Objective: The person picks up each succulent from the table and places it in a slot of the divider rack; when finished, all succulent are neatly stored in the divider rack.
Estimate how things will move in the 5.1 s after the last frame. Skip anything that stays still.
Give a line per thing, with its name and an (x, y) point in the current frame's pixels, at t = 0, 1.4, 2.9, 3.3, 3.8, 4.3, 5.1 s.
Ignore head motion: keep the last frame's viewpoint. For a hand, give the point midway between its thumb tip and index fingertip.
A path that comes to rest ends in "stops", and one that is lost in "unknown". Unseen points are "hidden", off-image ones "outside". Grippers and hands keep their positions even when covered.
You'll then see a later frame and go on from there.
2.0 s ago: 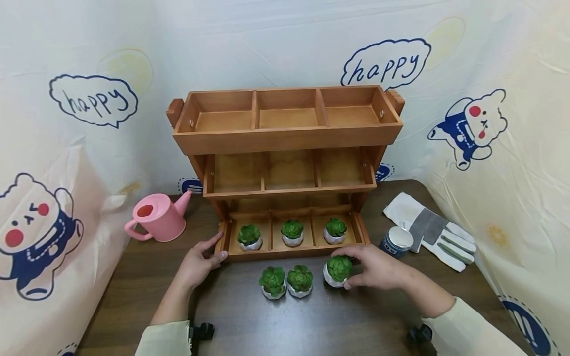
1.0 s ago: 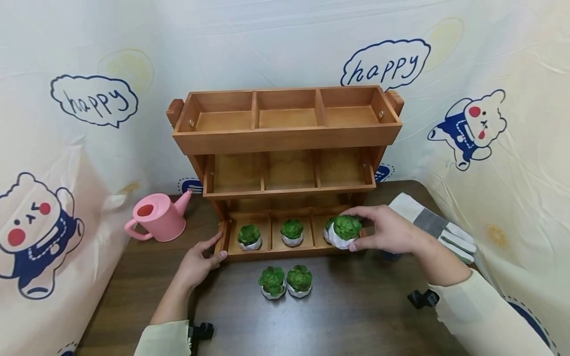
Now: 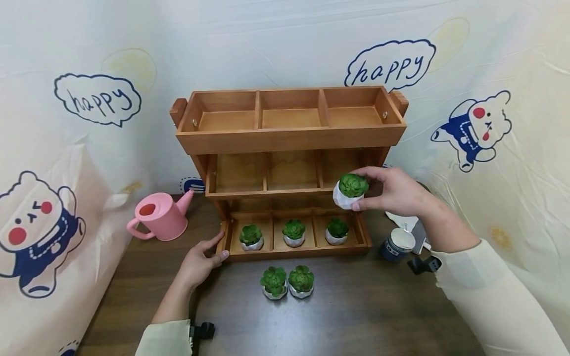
green succulent in white pot: (351, 190) (337, 175) stops
right hand: (343, 193) (330, 173) (344, 189) (337, 201) (325, 220) (313, 237) (297, 273)

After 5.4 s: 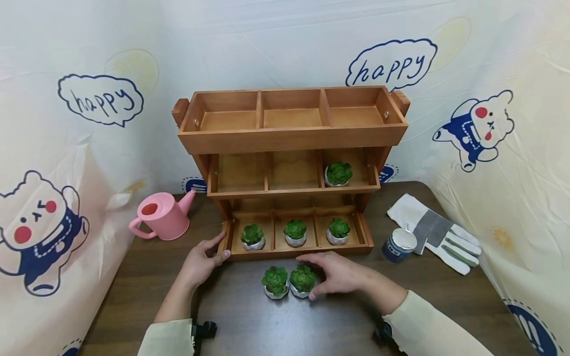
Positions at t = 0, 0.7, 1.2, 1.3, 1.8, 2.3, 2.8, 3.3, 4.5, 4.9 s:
green succulent in white pot: (302, 281) (302, 282) (304, 282) (305, 281) (307, 269) (304, 261) (302, 250) (302, 232) (297, 197) (293, 186)
right hand: (294, 278) (291, 286) (293, 285) (294, 284) (296, 272) (294, 263) (291, 252) (293, 235) (288, 199) (284, 189)

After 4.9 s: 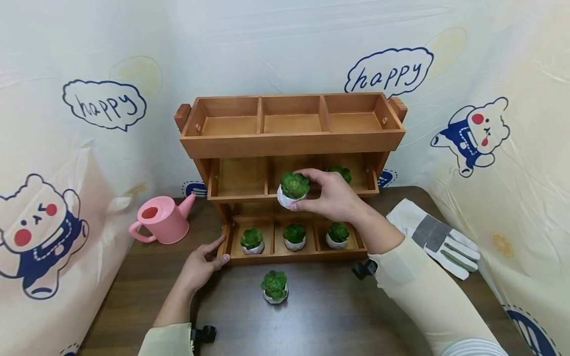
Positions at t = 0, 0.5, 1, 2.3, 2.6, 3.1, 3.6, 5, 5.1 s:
green succulent in white pot: (293, 190) (287, 180) (282, 178) stops
right hand: (284, 192) (277, 181) (273, 177) (279, 181) (283, 183) (285, 192) (281, 207) (265, 253) (264, 258)

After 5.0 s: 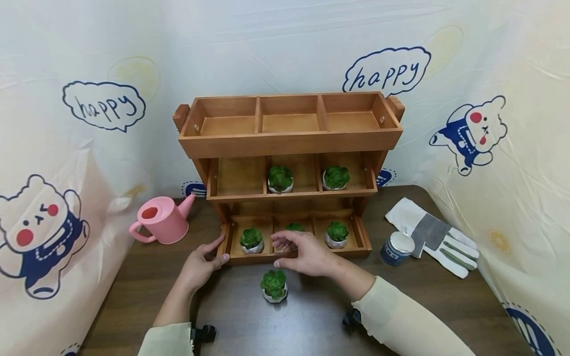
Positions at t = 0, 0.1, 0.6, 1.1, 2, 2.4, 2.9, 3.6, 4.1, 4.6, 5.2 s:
green succulent in white pot: (274, 286) (274, 286) (274, 286) (274, 286) (274, 286) (275, 285) (274, 283) (267, 272) (262, 263) (257, 248) (250, 233)
right hand: (264, 252) (263, 257) (260, 278) (260, 286) (264, 289) (265, 287) (264, 284) (257, 272) (252, 263) (248, 250) (241, 231)

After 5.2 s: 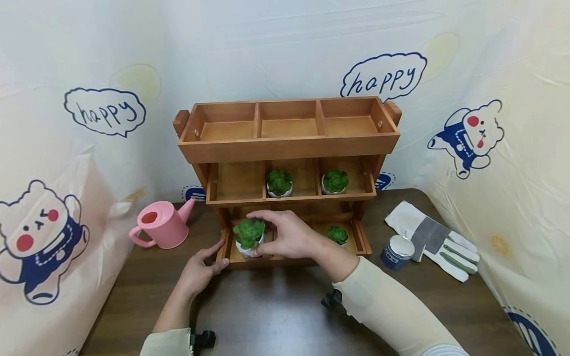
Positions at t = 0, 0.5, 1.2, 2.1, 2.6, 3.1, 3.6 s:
green succulent in white pot: (249, 236) (239, 213) (229, 189) stops
right hand: (240, 235) (229, 211) (220, 187) (214, 182) (220, 183) (228, 187) (244, 205)

